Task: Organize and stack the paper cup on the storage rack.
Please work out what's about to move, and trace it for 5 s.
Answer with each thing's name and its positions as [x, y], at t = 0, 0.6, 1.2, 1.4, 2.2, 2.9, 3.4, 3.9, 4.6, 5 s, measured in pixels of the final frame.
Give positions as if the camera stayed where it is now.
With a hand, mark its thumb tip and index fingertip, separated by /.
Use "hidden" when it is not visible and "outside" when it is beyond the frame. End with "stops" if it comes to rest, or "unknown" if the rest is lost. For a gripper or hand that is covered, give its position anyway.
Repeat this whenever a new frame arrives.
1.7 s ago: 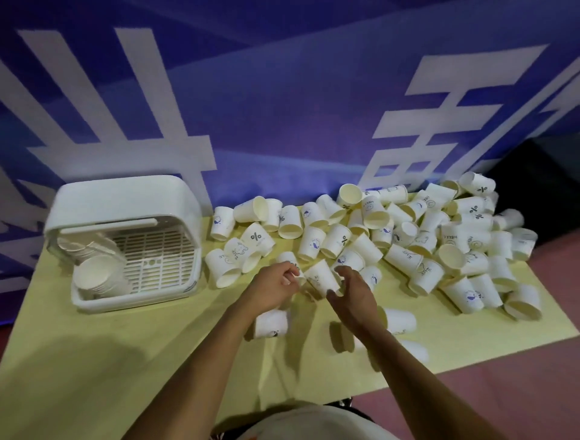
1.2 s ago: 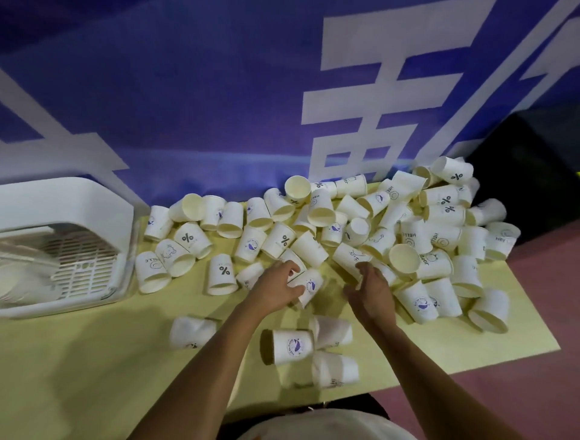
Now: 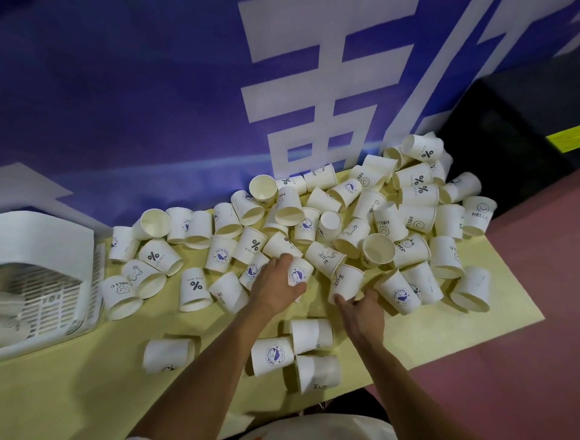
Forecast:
white paper cup with blue whale logo: [298, 271] [196, 268] [47, 300] [7, 314] outside outside outside hidden hidden hidden
white paper cup with Hi cartoon: [345, 283] [257, 274] [135, 287] [104, 294] [57, 317] [34, 316] outside outside outside outside
left hand: [306, 283]/[291, 258] [210, 280]/[193, 242] [68, 313]/[28, 310] [30, 324]/outside outside outside outside outside outside [129, 329]/[132, 321]
right hand: [337, 296]/[362, 292] [239, 297]/[263, 275] [105, 324]/[127, 290] [73, 333]/[92, 297] [21, 360]/[41, 317] [5, 354]/[19, 313] outside [13, 360]/[21, 334] [57, 352]/[66, 326] [162, 332]/[176, 304]

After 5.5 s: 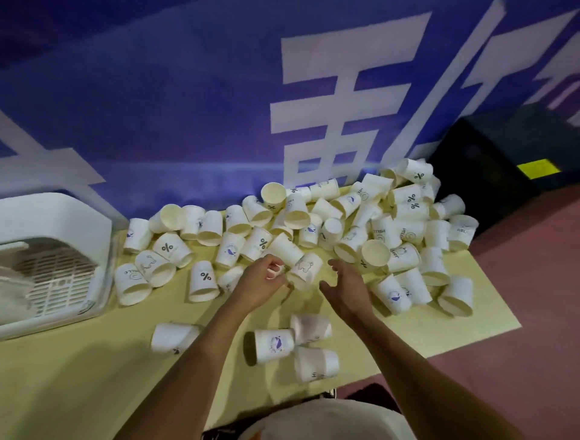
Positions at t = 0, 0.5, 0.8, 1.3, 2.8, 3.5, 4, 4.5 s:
white paper cup: [331, 232] [331, 232] [336, 229] [336, 228] [69, 291] [22, 292] [39, 289] [48, 287]
white paper cup: [375, 254] [375, 254] [373, 251] [372, 236] [128, 288] [42, 287] [34, 287] [27, 275]
left hand: [285, 277]/[282, 266] [334, 249]/[328, 222] [340, 241]/[345, 213] [336, 234]/[327, 216] [82, 310]/[45, 293] [27, 307]/outside [29, 306]/[3, 292] [40, 304]/[20, 296]
right hand: [322, 284]/[329, 264] [371, 265]/[388, 243] [368, 265]/[383, 244] [363, 245]/[387, 226] [115, 306]/[128, 265] [28, 305]/[40, 264] [23, 305]/[26, 270] [9, 292]/[23, 258]

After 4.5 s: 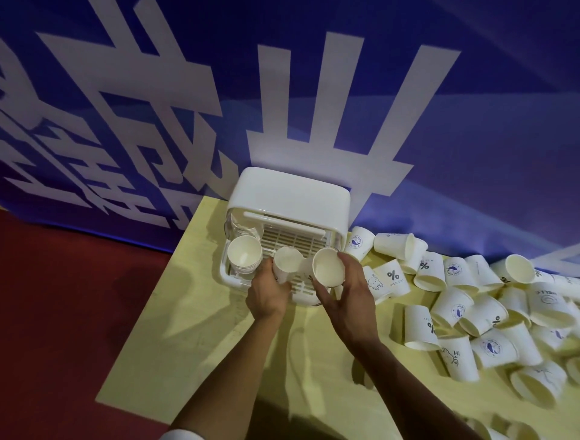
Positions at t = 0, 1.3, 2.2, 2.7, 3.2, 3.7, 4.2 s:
white paper cup: [327, 268] [286, 264] [272, 263] [267, 260] stops
white paper cup with blue whale logo: [384, 377] [384, 377] [384, 377] [384, 377] [384, 377] [397, 381] [407, 376]
left hand: [290, 282]/[276, 266] [282, 288]/[273, 265] [248, 283]/[244, 282] [313, 318]/[312, 314] [390, 389]/[390, 350] [408, 401]/[405, 362] [422, 393]/[411, 358]
right hand: [316, 280]/[336, 253] [270, 274]/[294, 250] [265, 279]/[283, 250] [345, 321]/[357, 298] [454, 399]/[461, 375] outside/[480, 417] outside/[485, 421]

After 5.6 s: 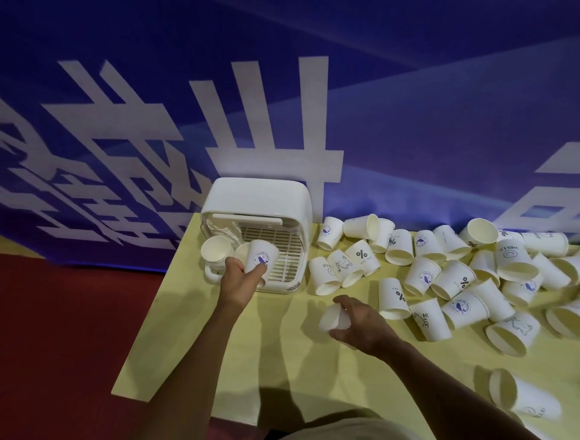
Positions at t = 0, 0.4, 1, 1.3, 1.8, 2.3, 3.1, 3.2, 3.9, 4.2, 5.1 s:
white paper cup with blue whale logo: [261, 260] [248, 255] [237, 246] [238, 244] [246, 254] [246, 254] hidden hidden hidden hidden hidden
white paper cup with blue whale logo: [334, 318] [332, 321] [334, 321] [332, 318] [327, 308] [311, 287] [246, 244] [246, 245] [247, 252] stops
left hand: [263, 267]/[244, 270] [260, 270]/[236, 239] [249, 260]/[236, 253] [249, 257]/[242, 253] [286, 276]/[279, 269] [318, 294]/[310, 275] [259, 254]/[235, 232] [258, 255]/[235, 233] [254, 261]/[233, 239] [280, 263]/[269, 248] [337, 276]/[328, 285]
right hand: [329, 330]/[336, 299] [326, 329]/[331, 300] [329, 329]/[333, 303] [328, 323]/[332, 298] [320, 318]/[327, 289] [304, 295]/[315, 269] [318, 315]/[327, 285] [321, 315]/[330, 285] [331, 325]/[339, 296] [334, 323]/[343, 294] [346, 284]/[361, 263]

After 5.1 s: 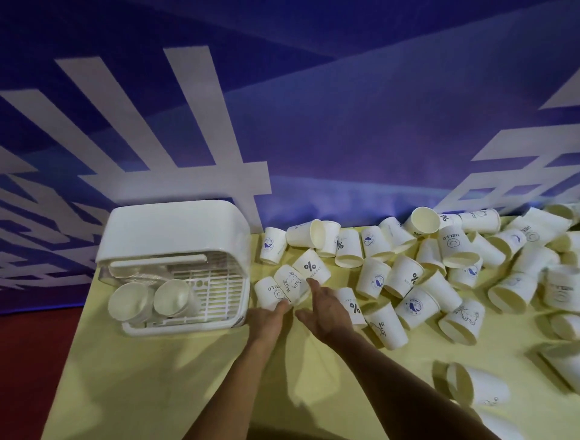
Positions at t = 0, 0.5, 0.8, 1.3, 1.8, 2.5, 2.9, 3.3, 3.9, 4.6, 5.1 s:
white paper cup with HELLO smiley: [269, 293] [274, 295] [278, 299] [263, 307] [163, 298] [161, 302] [159, 312] [159, 312] hidden hidden hidden
white paper cup with Hi cartoon: [292, 283] [296, 284] [301, 286] [304, 295] [280, 307] [284, 305] [256, 313] [244, 314] [158, 292] [171, 296] [171, 296]
left hand: [286, 301]/[278, 309] [286, 302]/[278, 311] [291, 305]/[283, 313] [270, 316]/[260, 313] [187, 316]/[144, 305] [178, 307]/[143, 289] [231, 332]/[224, 291] [240, 346]/[236, 295] [174, 308]/[129, 286] [224, 315]/[217, 297] [380, 348]/[377, 333]
right hand: [296, 310]/[310, 279] [297, 302]/[315, 283] [297, 305]/[319, 290] [299, 316]/[324, 303] [276, 333]/[298, 309] [280, 324]/[302, 296] [249, 328]/[271, 291] [225, 346]/[248, 296] [264, 338]/[278, 311] [291, 350]/[304, 324] [426, 349]/[432, 329]

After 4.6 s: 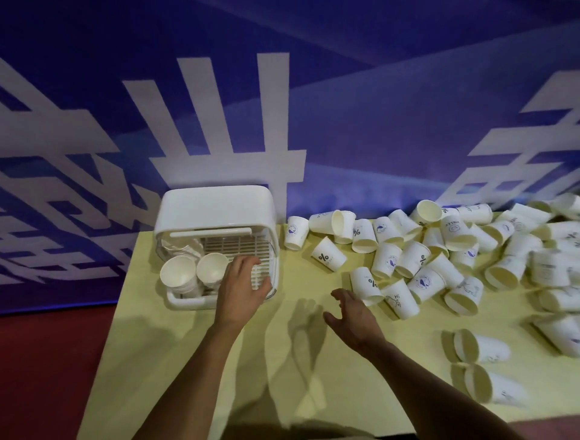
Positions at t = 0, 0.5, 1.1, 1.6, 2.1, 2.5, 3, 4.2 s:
white paper cup with HELLO smiley: [482, 348] [482, 348] [482, 348] [478, 342] [469, 327] [412, 302] [292, 286] [215, 270]
white paper cup with Hi cartoon: [465, 296] [465, 296] [465, 296] [482, 293] [479, 295] [432, 287] [361, 291] [284, 283]
left hand: [267, 279]/[260, 265] [399, 311]/[396, 299] [499, 355]/[474, 324] [490, 357]/[470, 324] [481, 341]/[459, 314] [423, 318]/[392, 287] [305, 291]/[270, 276] [286, 304]/[271, 268]
right hand: [324, 312]/[333, 292] [438, 310]/[442, 296] [512, 334]/[505, 319] [501, 301]/[524, 307] [501, 307]/[519, 306] [457, 303]/[475, 284] [373, 305]/[387, 278] [288, 289]/[300, 265]

